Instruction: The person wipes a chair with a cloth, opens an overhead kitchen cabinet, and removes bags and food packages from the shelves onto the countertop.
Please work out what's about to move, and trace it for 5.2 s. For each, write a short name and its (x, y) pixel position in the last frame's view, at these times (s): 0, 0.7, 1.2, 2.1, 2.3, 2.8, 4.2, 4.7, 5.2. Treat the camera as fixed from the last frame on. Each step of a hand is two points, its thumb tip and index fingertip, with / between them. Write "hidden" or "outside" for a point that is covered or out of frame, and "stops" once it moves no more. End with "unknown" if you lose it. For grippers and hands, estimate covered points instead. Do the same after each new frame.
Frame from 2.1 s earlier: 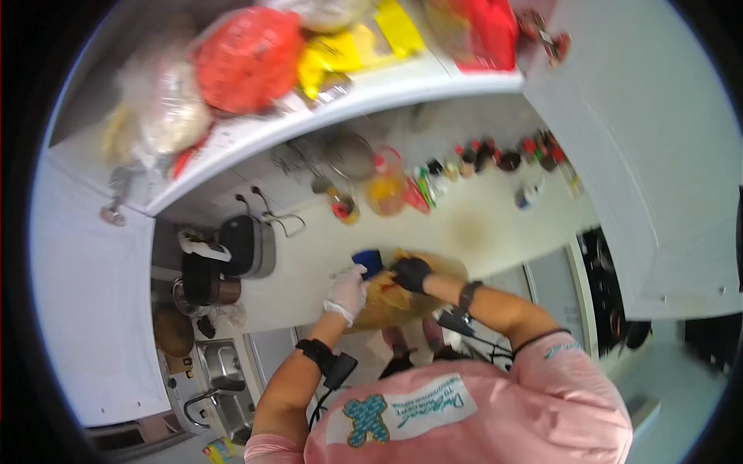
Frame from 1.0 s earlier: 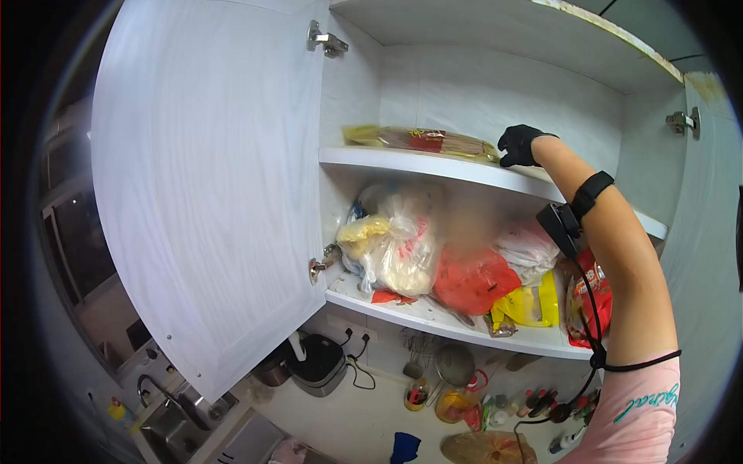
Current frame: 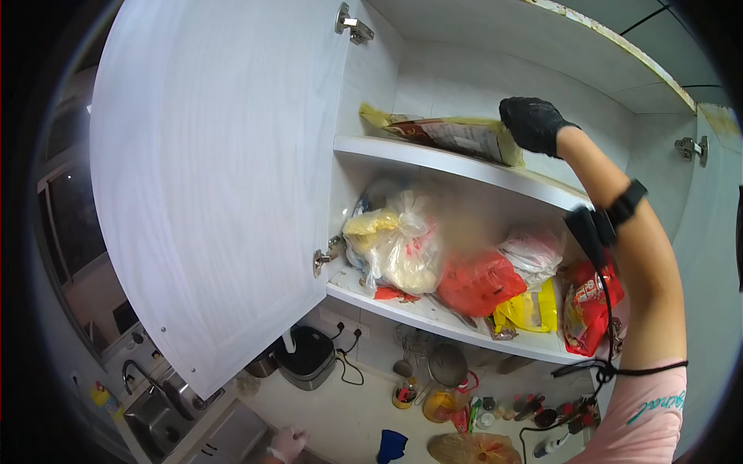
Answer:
gold and red packet of dried roots: (443, 133) (471, 179) (429, 277) (375, 369) (358, 383) (288, 455) outside outside hidden
left hand: (307, 436)/(304, 429) (476, 170)/(488, 170) (434, 315)/(433, 296) (370, 395)/(370, 385) (355, 409)/(351, 396) outside outside outside (227, 431)/(224, 432)
right hand: (515, 121)/(514, 118) (512, 286)/(510, 273) (494, 337)/(501, 312) (413, 408)/(412, 391) (398, 417)/(397, 400) (410, 452)/(407, 449) (436, 459)/(436, 456) (438, 460)/(438, 456) (434, 451)/(434, 446)

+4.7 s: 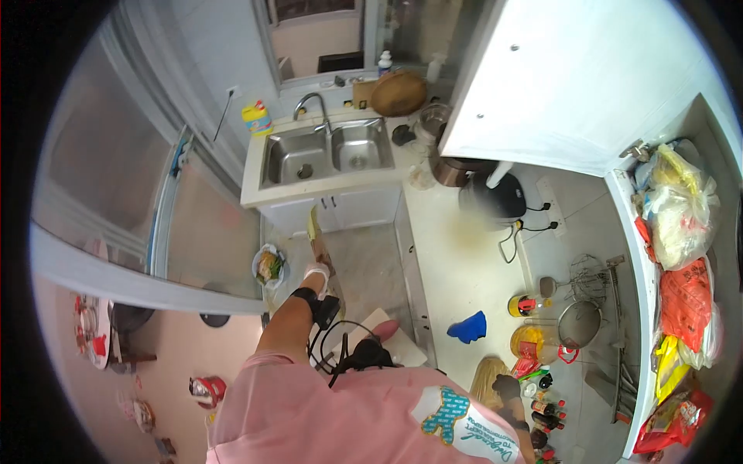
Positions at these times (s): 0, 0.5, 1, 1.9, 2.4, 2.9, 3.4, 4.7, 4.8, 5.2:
gold and red packet of dried roots: (317, 241) hidden hidden (360, 149) stops
red packet of dates: (673, 422) (673, 422) (673, 422) (679, 415) (683, 419) (665, 404) (549, 384) (527, 434) (517, 428) (517, 428)
left hand: (322, 279)/(321, 272) (382, 199)/(377, 198) (395, 222)/(386, 224) (421, 215)/(419, 215) (474, 254)/(472, 255) (580, 328)/(579, 323) (555, 358)/(549, 362) (455, 300)/(454, 296) (470, 307)/(469, 305) (487, 303)/(486, 304)
right hand: (495, 381)/(497, 378) (505, 373)/(508, 369) (643, 368)/(648, 356) unknown

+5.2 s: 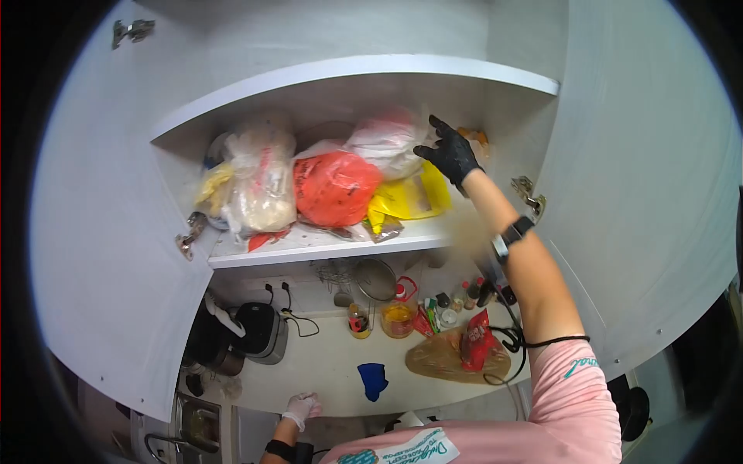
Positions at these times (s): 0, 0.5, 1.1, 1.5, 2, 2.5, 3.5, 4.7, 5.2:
white and pink plastic bag: (387, 144) (396, 147) (451, 168) (439, 331) (469, 339) (483, 350) (446, 335) stops
large clear bag of white food: (261, 180) (261, 180) (261, 180) (261, 180) (261, 180) (261, 180) (261, 180) (276, 196) (257, 206)
left hand: (314, 393)/(316, 393) (281, 421)/(282, 421) (305, 355)/(312, 350) (387, 351)/(393, 352) (302, 412)/(306, 415) (301, 427)/(303, 429) (290, 422)/(292, 422) outside (212, 333)/(241, 325)
right hand: (419, 147)/(433, 119) (425, 139)/(428, 124) (449, 155)/(451, 137) (448, 296)/(439, 288) (485, 326)/(482, 322) (494, 328)/(497, 328) (352, 164)/(357, 148) (251, 143)/(251, 125) (238, 155)/(241, 149)

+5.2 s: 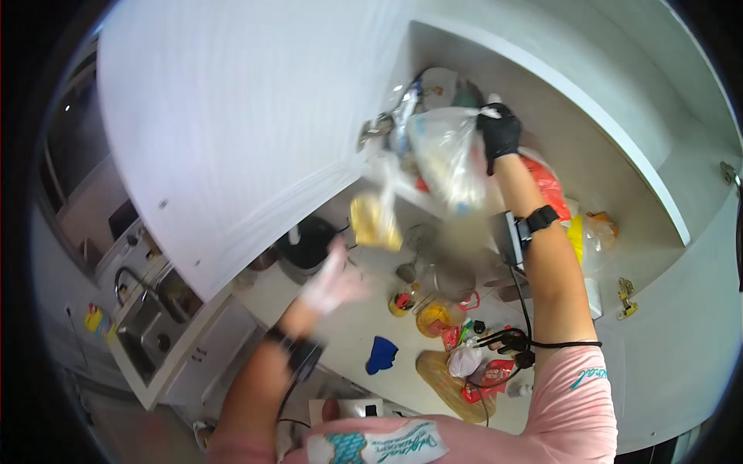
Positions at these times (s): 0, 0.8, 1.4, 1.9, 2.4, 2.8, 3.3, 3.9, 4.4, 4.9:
large clear bag of white food: (448, 157) (475, 190) (460, 173) (480, 236) (430, 382) (497, 412) hidden hidden hidden hidden
small clear bag of yellow food: (375, 220) (375, 220) (375, 220) (375, 220) (375, 220) (375, 220) (375, 220) (348, 295) (401, 329) (449, 344)
left hand: (339, 238)/(363, 248) (330, 230)/(332, 237) (331, 300)/(337, 303) (408, 296)/(408, 292) (288, 375)/(287, 379) (318, 375)/(315, 378) (306, 390)/(306, 391) (266, 439)/(267, 443) (285, 411)/(285, 415) (288, 376)/(284, 373)
right hand: (481, 108)/(482, 105) (479, 137)/(482, 130) (491, 124)/(486, 102) (556, 204)/(558, 179) (466, 390)/(463, 385) (526, 403)/(525, 400) (500, 375)/(501, 370) (340, 306)/(332, 296) (408, 332)/(411, 329) (518, 306)/(518, 295)

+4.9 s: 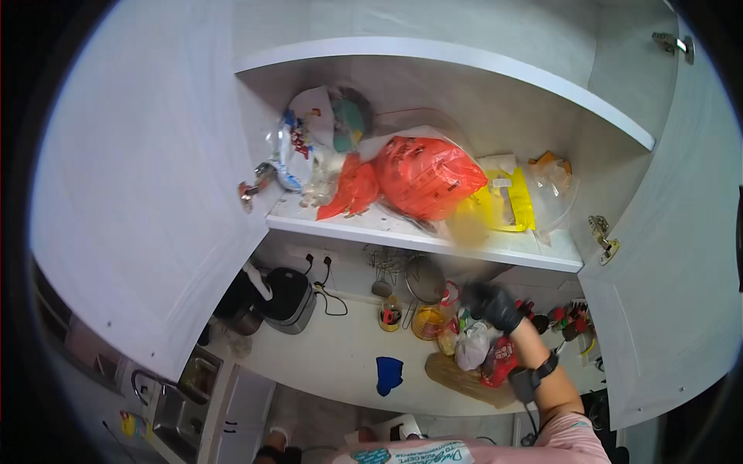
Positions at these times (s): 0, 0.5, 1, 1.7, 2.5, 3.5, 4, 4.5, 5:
blue and white packet of dried seafood: (302, 139) (302, 139) (310, 127) (374, 151) (389, 246) (398, 285) (388, 300) (378, 313) (383, 395)
left hand: (298, 423)/(295, 421) (283, 417)/(284, 417) (278, 458)/(278, 451) (273, 353)/(280, 342) (378, 319)/(368, 286) (381, 325)/(382, 308) (365, 319)/(369, 317) (346, 307)/(352, 295) outside
right hand: (467, 298)/(464, 286) (381, 153)/(383, 124) (274, 176)/(291, 138) (379, 186)/(379, 167) (447, 301)/(438, 275) (432, 310)/(430, 291) (423, 315)/(418, 300) (418, 319)/(410, 309) (511, 403)/(496, 379)

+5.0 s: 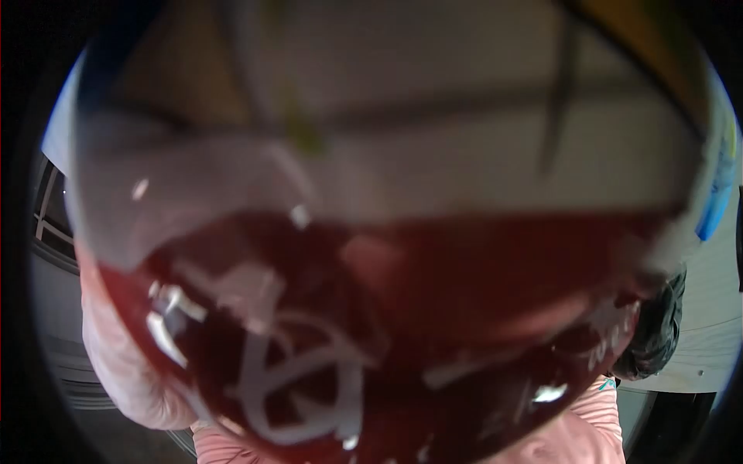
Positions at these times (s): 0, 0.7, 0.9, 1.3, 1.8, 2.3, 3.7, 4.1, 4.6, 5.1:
blue and white packet of dried seafood: (383, 232) (455, 246) (512, 263) (589, 255) hidden hidden hidden hidden (575, 264) hidden
round clear packet with green label: outside outside outside outside outside outside outside outside (447, 260) (566, 263)
left hand: (86, 396)/(67, 276) (338, 238)/(334, 234) (336, 265)/(335, 267) (325, 273)/(326, 273) (314, 266)/(317, 265) (286, 276)/(290, 278) (250, 316)/(254, 315) (262, 283)/(266, 285) (301, 270)/(305, 275) (307, 293)/(309, 296)
right hand: (554, 272)/(538, 231) (438, 254)/(443, 248) (493, 269)/(495, 271) (571, 252)/(568, 254) (488, 34)/(501, 17) (474, 15)/(492, 2) outside outside (468, 271)/(476, 248) (561, 274)/(576, 276)

